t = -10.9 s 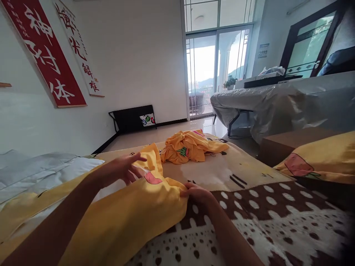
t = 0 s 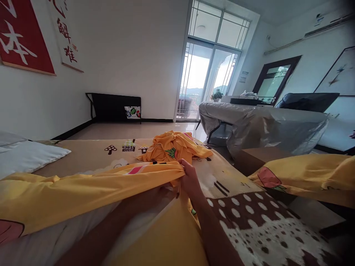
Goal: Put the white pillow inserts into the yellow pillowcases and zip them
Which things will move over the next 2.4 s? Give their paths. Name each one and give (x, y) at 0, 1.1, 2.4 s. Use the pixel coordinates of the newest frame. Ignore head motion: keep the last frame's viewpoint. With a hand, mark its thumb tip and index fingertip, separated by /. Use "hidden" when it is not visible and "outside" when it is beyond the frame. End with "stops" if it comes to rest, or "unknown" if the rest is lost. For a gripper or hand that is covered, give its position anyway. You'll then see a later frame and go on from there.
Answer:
white pillow insert: (69, 233) hidden (79, 236)
right hand: (178, 173)/(174, 169) (181, 179)/(173, 176) (176, 179)/(175, 180)

